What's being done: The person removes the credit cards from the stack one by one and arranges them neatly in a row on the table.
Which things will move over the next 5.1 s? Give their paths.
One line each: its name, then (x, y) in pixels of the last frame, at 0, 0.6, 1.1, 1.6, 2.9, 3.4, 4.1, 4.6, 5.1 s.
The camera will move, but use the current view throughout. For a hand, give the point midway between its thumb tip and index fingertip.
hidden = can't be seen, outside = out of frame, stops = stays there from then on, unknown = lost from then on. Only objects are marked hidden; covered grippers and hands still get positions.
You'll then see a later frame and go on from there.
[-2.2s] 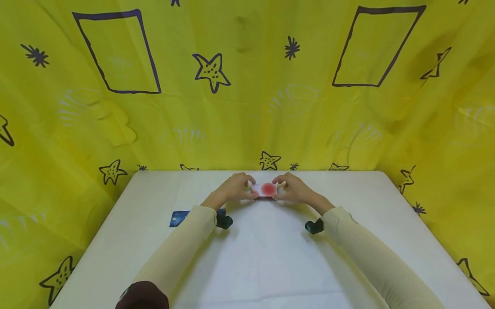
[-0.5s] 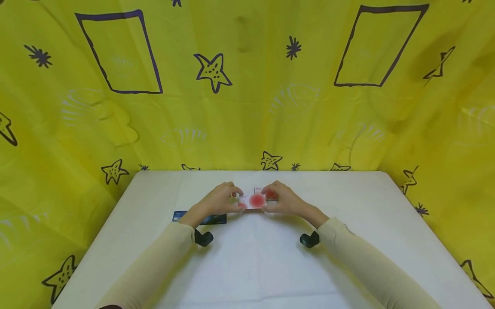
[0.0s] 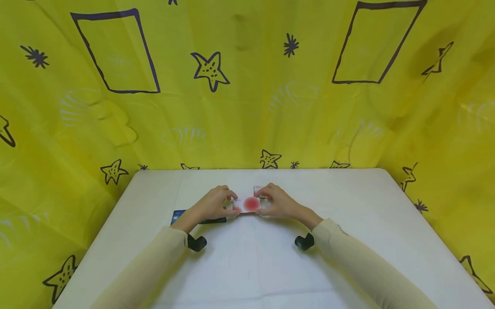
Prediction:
white and red credit card: (247, 205) (242, 209) (240, 212) stops
left hand: (242, 207) (237, 212) (235, 214) (235, 215) (235, 215) (235, 216) (236, 205) (237, 196) (238, 191)
right hand: (259, 206) (255, 211) (252, 212) (252, 213) (252, 214) (252, 214) (255, 209) (260, 200) (267, 193)

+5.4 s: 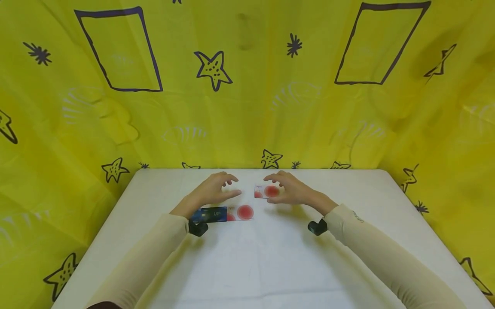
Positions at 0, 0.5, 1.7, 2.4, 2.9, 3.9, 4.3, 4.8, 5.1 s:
left hand: (242, 188) (252, 188) (262, 192) (262, 194) (262, 194) stops
right hand: (270, 191) (274, 188) (279, 192) (279, 195) (279, 195) (280, 193) (280, 193) stops

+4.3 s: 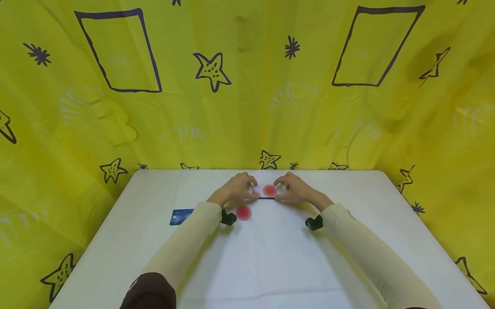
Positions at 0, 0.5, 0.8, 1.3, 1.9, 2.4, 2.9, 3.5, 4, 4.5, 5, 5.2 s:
white and red credit card: (265, 191) (266, 188) (266, 188) (266, 188) (266, 191) (267, 197) (266, 206) (265, 209) stops
left hand: (261, 193) (261, 191) (262, 191) (262, 191) (261, 194) (262, 200) (261, 208) (260, 212) stops
right hand: (278, 193) (279, 190) (279, 189) (281, 190) (281, 192) (281, 198) (279, 206) (278, 211) stops

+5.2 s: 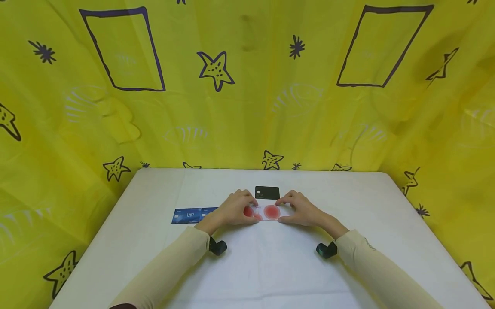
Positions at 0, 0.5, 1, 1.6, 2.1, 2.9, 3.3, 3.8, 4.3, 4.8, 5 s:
left hand: (262, 214) (262, 215) (262, 211) (261, 197) (260, 192) (260, 190) (262, 190) stops
right hand: (280, 214) (280, 214) (281, 214) (283, 207) (284, 200) (281, 194) stops

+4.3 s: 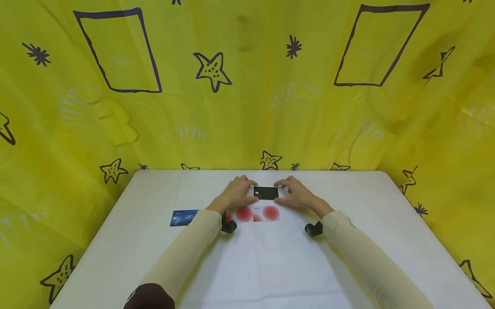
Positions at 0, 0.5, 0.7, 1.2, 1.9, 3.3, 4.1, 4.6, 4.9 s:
black credit card: (266, 193) (266, 193) (266, 193) (266, 193) (266, 193) (267, 192) (274, 194) (280, 196) (286, 199)
left hand: (261, 193) (261, 193) (261, 193) (261, 193) (261, 193) (262, 195) (268, 196) (273, 198) (279, 201)
right hand: (278, 194) (278, 194) (278, 194) (278, 194) (278, 194) (280, 194) (287, 195) (293, 198) (299, 201)

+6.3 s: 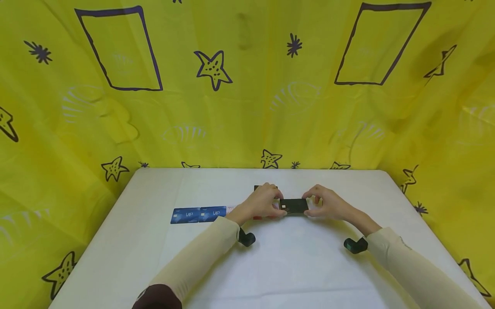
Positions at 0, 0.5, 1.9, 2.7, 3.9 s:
left hand: (288, 208) (288, 211) (287, 211) (287, 211) (264, 185)

